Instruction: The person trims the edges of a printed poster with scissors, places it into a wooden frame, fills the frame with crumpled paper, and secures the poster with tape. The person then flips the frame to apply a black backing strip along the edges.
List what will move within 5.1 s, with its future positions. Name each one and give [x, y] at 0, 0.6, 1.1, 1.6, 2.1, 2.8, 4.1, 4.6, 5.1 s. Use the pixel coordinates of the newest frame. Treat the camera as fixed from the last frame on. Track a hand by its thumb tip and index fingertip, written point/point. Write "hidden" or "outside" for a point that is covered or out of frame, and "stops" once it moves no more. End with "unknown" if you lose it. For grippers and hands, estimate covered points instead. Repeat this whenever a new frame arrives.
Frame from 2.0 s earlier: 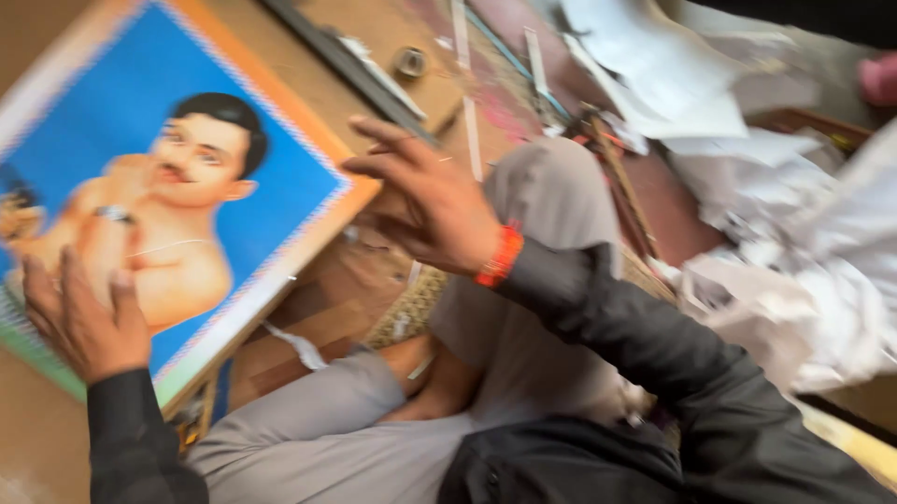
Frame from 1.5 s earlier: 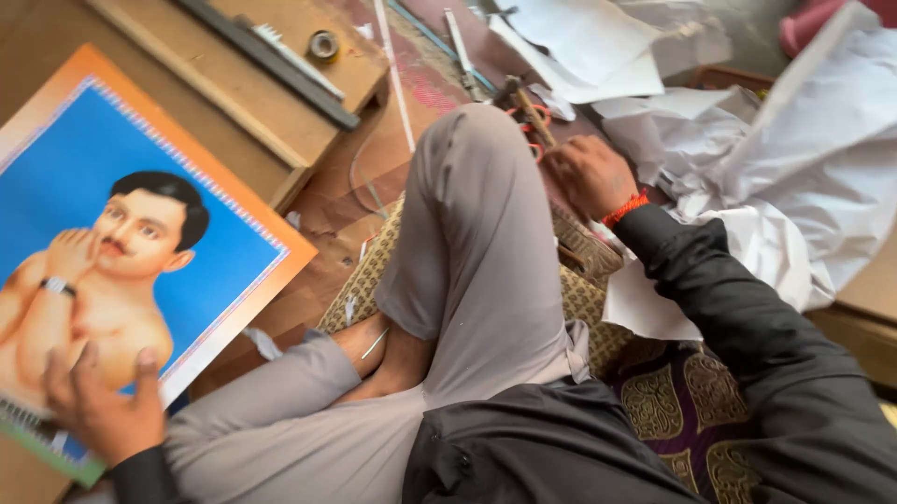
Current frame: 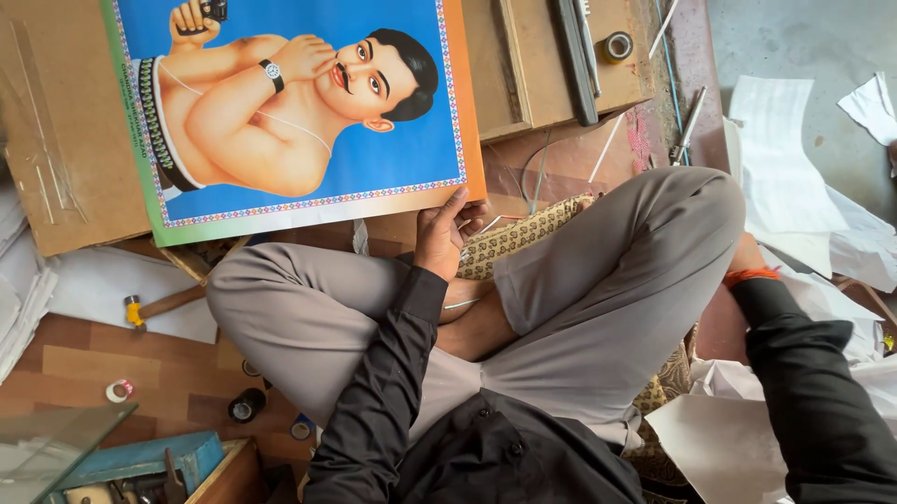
portrait poster: [292, 98] [285, 92] [290, 95] [290, 90] [290, 90] [273, 85] [263, 75] stops
orange-handled scissors: hidden hidden hidden [570, 250] [534, 248] [476, 221] [469, 212] [468, 183] [467, 189]
left hand: [459, 192]/[467, 188] [453, 192]/[457, 186] [458, 195]/[462, 190] [546, 236]/[548, 188] [457, 213]/[463, 215] [447, 169]/[447, 168] [442, 174]/[439, 168] [441, 181]/[440, 178] [443, 185]/[442, 184]
right hand: [677, 228]/[689, 216] [679, 210]/[668, 205] [700, 206]/[697, 202] [572, 302]/[572, 259] [519, 286]/[518, 250] [473, 251]/[478, 220] [468, 237]/[473, 219] [466, 200]/[471, 184] [463, 207]/[472, 187]

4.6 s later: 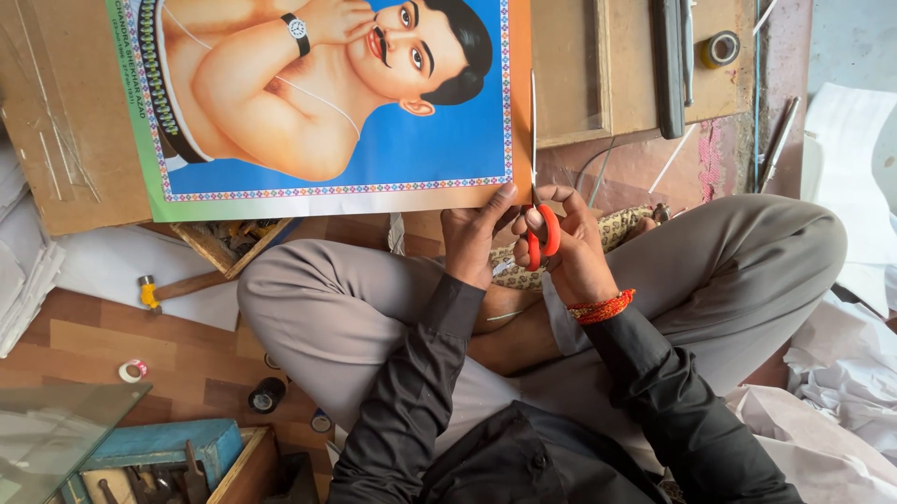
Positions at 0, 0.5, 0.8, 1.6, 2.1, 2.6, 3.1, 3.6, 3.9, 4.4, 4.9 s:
portrait poster: [322, 59] [326, 59] [328, 57] [342, 85] stops
orange-handled scissors: [535, 193] [533, 199] [532, 200] [545, 161] [542, 168] [550, 121] [548, 120] [554, 104] [549, 94] [546, 103] [546, 102]
left hand: [506, 189]/[502, 182] [506, 192]/[504, 188] [498, 190]/[498, 185] [479, 218]/[484, 209] [479, 218]/[486, 212] [482, 221]/[493, 218] [481, 220]/[491, 216] [481, 222]/[489, 215] [480, 220]/[490, 213] stops
right hand: [534, 215]/[537, 193] [529, 222]/[536, 195] [524, 223]/[534, 195] [538, 183]/[546, 164] [532, 191]/[546, 165] [544, 127]/[555, 117] [537, 137]/[553, 117] [555, 117]/[554, 114] [545, 109]/[552, 101] [536, 115]/[552, 101] [533, 118]/[551, 101]

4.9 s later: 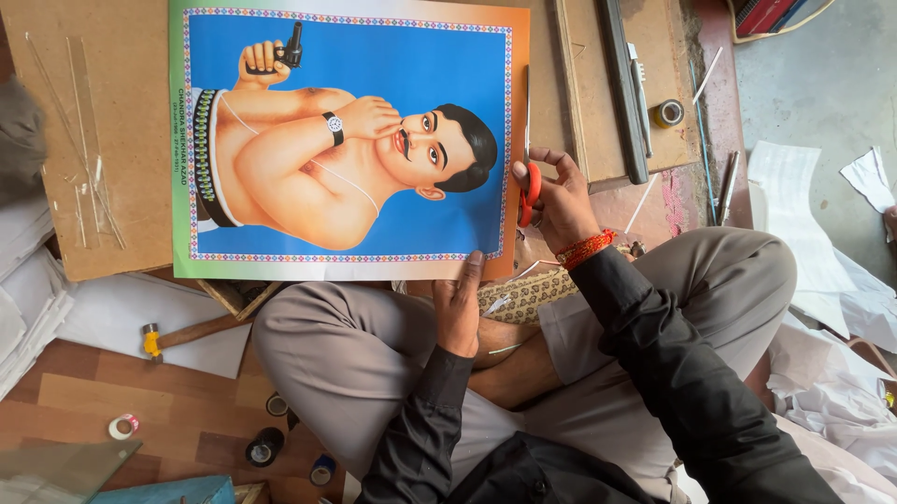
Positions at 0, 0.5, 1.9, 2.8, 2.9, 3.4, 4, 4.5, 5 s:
portrait poster: [348, 143] [347, 144] [349, 144] [343, 119] [343, 119] [356, 114] [347, 122] [341, 131] [223, 189]
orange-handled scissors: [528, 154] [529, 135] [530, 103] [780, 261] hidden hidden hidden hidden hidden
left hand: [475, 256]/[481, 246] [475, 257]/[481, 245] [473, 261]/[476, 246] [569, 260]/[563, 256] [562, 296]/[552, 287] [184, 215]/[142, 218] [183, 223]/[190, 222] [176, 176]/[176, 173] [85, 294]/[58, 273]
right hand: [519, 167]/[532, 154] [518, 147]/[533, 134] [517, 110]/[535, 101] [772, 259]/[794, 238] [725, 274]/[739, 257] [698, 310]/[704, 299] [719, 163]/[713, 149] [545, 100]/[580, 73] [545, 98]/[582, 68]

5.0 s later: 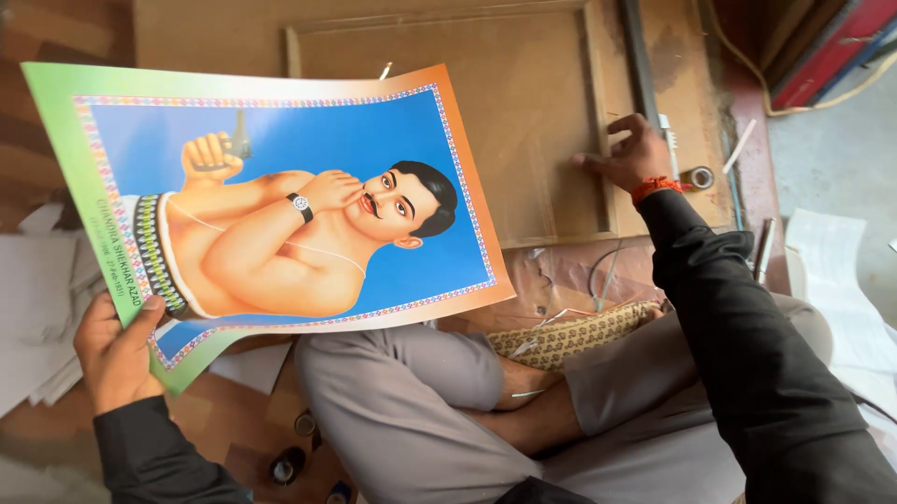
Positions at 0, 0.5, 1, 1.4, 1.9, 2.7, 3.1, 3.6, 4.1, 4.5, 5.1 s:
portrait poster: [287, 217] [205, 245] [255, 232] [277, 241] [301, 223] [387, 180] [388, 181] [399, 179] [398, 176] [391, 176] [386, 180]
clear glass sheet: [455, 126] [455, 126] [465, 136] [463, 124] [505, 27] [548, 52] [395, 183] [405, 177] [406, 175] [401, 177] [392, 186]
left hand: [160, 298]/[142, 278] [145, 375]/[114, 354] [169, 373]/[141, 345] [176, 369]/[160, 351] [194, 351]/[179, 329] [249, 233]/[224, 216] [175, 258]/[199, 231] [266, 272]/[245, 250] [258, 254]/[241, 228] [255, 258]/[242, 232] [239, 270]/[226, 242]
right hand: [581, 157]/[617, 133] [585, 169]/[617, 126] [587, 234]/[604, 157] [604, 147]/[626, 119] outside [643, 31]/[613, 42] [541, 105]/[524, 103] [544, 155]/[553, 143] [549, 163]/[553, 152] [562, 188]/[560, 167] [557, 175]/[549, 182]

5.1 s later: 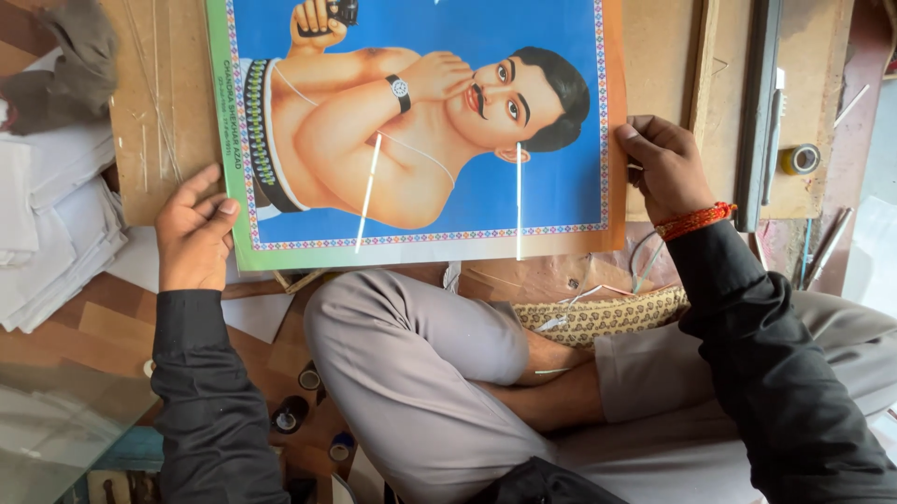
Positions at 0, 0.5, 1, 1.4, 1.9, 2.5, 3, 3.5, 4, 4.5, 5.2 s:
portrait poster: [418, 112] [424, 168] [402, 315] [398, 319] [406, 327] [400, 336] [400, 336] [418, 315] [407, 308] [172, 39] [129, 63]
clear glass sheet: [418, 115] [423, 171] [403, 319] [402, 323] [402, 330] [395, 341] [403, 338] [419, 318] [416, 302] [191, 46] [128, 67]
left hand: [236, 204]/[220, 167] [196, 292]/[193, 247] [236, 470]/[228, 434] [225, 466]/[218, 432] [209, 382]/[214, 361] [215, 378]/[221, 379] [204, 384]/[219, 377] [200, 380]/[221, 371] [203, 370]/[220, 362] outside [154, 240]/[153, 247]
right hand: [626, 129]/[614, 135] [662, 196]/[654, 202] [608, 298]/[602, 297] [582, 258]/[559, 243] [584, 264]/[576, 230] [621, 352]/[610, 322] [615, 348]/[606, 319] [603, 313]/[602, 287] [598, 270]/[593, 236] [482, 5]/outside unknown

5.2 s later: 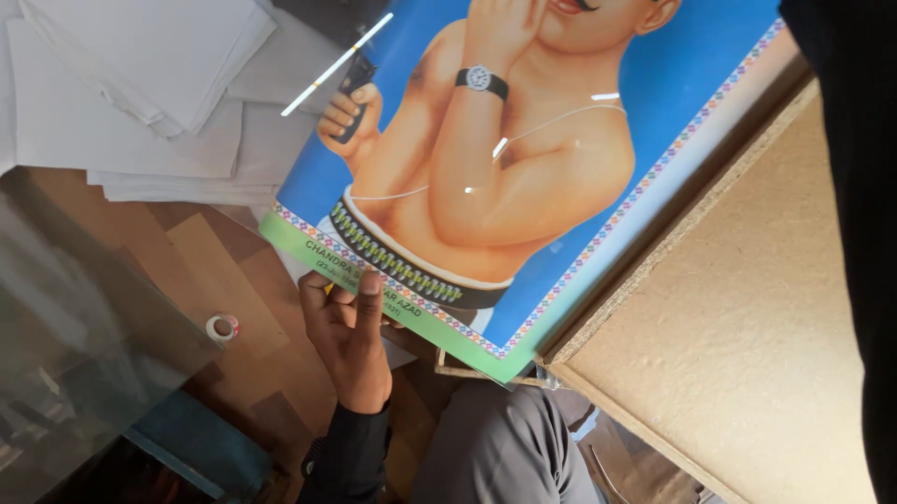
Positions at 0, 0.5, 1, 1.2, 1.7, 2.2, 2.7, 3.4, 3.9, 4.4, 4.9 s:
portrait poster: [512, 105] [523, 105] [529, 110] [525, 122] stops
clear glass sheet: [505, 105] [516, 106] [520, 111] [519, 122] [519, 122] [519, 122] [519, 122] [519, 122] [519, 122] [519, 122] hidden
long white paper sheet: hidden hidden hidden hidden outside outside outside outside [711, 259] [748, 283] [789, 379]
long white paper sheet: hidden hidden hidden hidden hidden hidden hidden hidden outside outside [887, 425]
left hand: [369, 281]/[348, 268] [381, 284]/[360, 269] [382, 274]/[367, 257] [369, 303]/[348, 274] [358, 331]/[331, 306] [460, 280]/[447, 255] [640, 502]/[640, 483] outside [704, 286]/[710, 213] [732, 358]/[815, 315] [732, 431]/[763, 357]

